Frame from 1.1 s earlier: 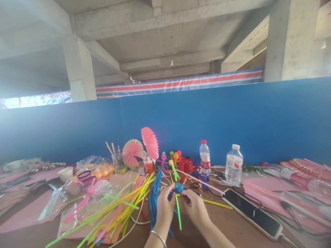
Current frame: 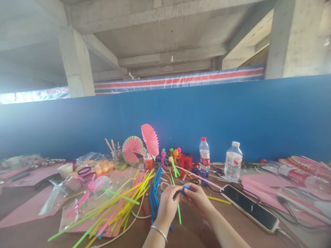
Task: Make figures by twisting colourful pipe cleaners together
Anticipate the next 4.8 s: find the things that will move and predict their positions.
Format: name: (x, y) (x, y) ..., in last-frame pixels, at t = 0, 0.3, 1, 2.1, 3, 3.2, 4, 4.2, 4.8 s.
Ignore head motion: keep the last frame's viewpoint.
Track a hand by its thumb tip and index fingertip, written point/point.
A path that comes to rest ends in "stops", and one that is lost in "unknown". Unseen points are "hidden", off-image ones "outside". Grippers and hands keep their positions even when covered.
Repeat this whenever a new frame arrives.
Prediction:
blue pipe cleaner figure: (184, 190) (182, 191) (181, 189) (180, 187) (182, 189) (182, 189) (180, 188) (180, 189) (176, 185)
left hand: (179, 193)/(183, 187) (180, 189)/(183, 189) (183, 192)/(180, 189) (180, 192)/(181, 190) (182, 193)/(184, 184) (181, 193)/(183, 183) (182, 190)/(183, 183) (184, 192)/(183, 183) (176, 185)/(174, 178)

